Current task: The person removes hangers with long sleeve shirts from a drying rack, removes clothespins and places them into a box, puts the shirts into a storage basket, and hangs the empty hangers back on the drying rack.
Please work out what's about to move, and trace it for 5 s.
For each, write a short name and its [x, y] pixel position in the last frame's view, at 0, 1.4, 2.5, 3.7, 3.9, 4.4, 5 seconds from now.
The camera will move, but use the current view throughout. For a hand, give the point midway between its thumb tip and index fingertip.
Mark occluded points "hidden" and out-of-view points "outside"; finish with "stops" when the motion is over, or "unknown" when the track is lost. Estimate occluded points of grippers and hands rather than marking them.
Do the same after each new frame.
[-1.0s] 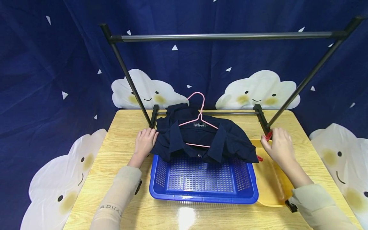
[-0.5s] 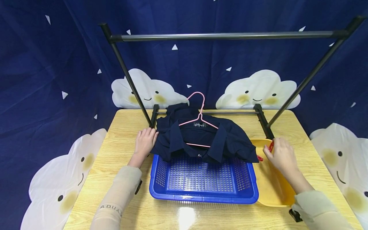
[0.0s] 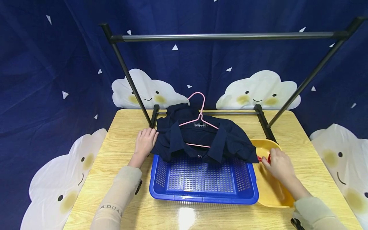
red clothespin: [269, 158] hidden [266, 171] hidden hidden hidden hidden
left hand: [157, 133] [157, 133] [157, 133] [157, 133] [157, 133] [158, 132] [174, 129]
right hand: [269, 158] [264, 166] [268, 153] [229, 133] [227, 134] stops

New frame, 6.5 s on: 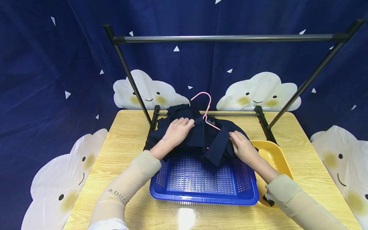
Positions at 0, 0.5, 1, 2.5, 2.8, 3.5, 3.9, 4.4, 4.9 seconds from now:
pink wire hanger: [206, 123] [206, 123] [205, 122] [198, 120] [197, 119] [189, 117] [186, 116] [185, 114] [186, 111]
navy long sleeve shirt: [202, 137] [202, 138] [201, 137] [197, 135] [197, 135] [194, 133] stops
left hand: [193, 125] [193, 125] [193, 124] [184, 122] [182, 121] [179, 119] [177, 117] stops
right hand: [230, 137] [231, 137] [223, 128] [242, 136] [244, 134] [247, 130] [246, 131] [242, 131] [234, 131]

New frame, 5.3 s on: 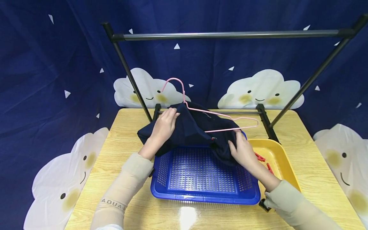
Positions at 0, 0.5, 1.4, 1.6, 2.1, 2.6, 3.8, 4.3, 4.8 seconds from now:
pink wire hanger: [187, 109] [191, 111] [194, 113] [195, 113] [197, 114] [198, 116] [221, 112] [234, 110] [244, 106]
left hand: [179, 114] [182, 115] [184, 117] [185, 116] [187, 117] [188, 117] [180, 114] [174, 110] [169, 110]
right hand: [233, 136] [228, 143] [232, 127] [232, 123] [233, 124] [233, 125] [260, 122] [274, 122] [286, 120]

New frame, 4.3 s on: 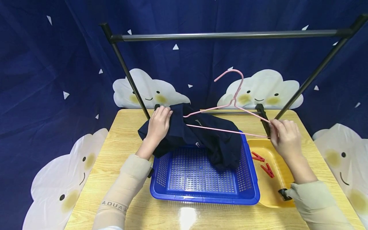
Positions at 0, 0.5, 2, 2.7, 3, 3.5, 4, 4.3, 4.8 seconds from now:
pink wire hanger: [233, 110] [243, 106] [258, 94] [258, 95] [256, 95] [255, 95] [254, 95] [255, 95] [258, 93]
navy long sleeve shirt: [193, 134] [192, 133] [197, 137] [196, 141] stops
left hand: [173, 111] [168, 110] [204, 125] [222, 147] [222, 153] [220, 158] [219, 154] [214, 143] [181, 115]
right hand: [273, 122] [285, 120] [294, 116] [292, 117] [292, 117] [289, 117] [288, 117] [290, 116] [293, 116]

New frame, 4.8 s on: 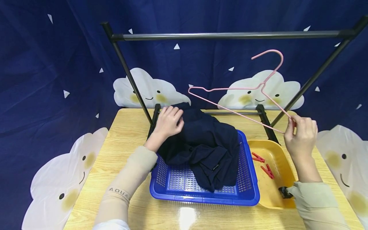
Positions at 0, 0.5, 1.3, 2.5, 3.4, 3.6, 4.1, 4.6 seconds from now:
pink wire hanger: [259, 94] [262, 93] [268, 86] [295, 68] [295, 73] stops
left hand: [182, 115] [144, 99] [140, 96] stops
right hand: [294, 117] [297, 116] [305, 111] [327, 98] [317, 106] [318, 106] [319, 103] [301, 94]

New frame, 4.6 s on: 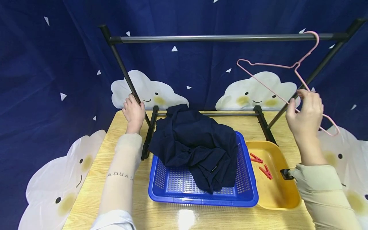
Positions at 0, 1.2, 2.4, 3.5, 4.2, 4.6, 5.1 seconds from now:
navy long sleeve shirt: [195, 145] [195, 145] [196, 145] [197, 142] [200, 139] [202, 138] [203, 144]
left hand: [138, 98] [174, 124] [177, 128] [175, 129] [178, 126] [181, 132] [183, 145]
right hand: [297, 95] [212, 116] [205, 125] [204, 123] [216, 124] [222, 132] [225, 149]

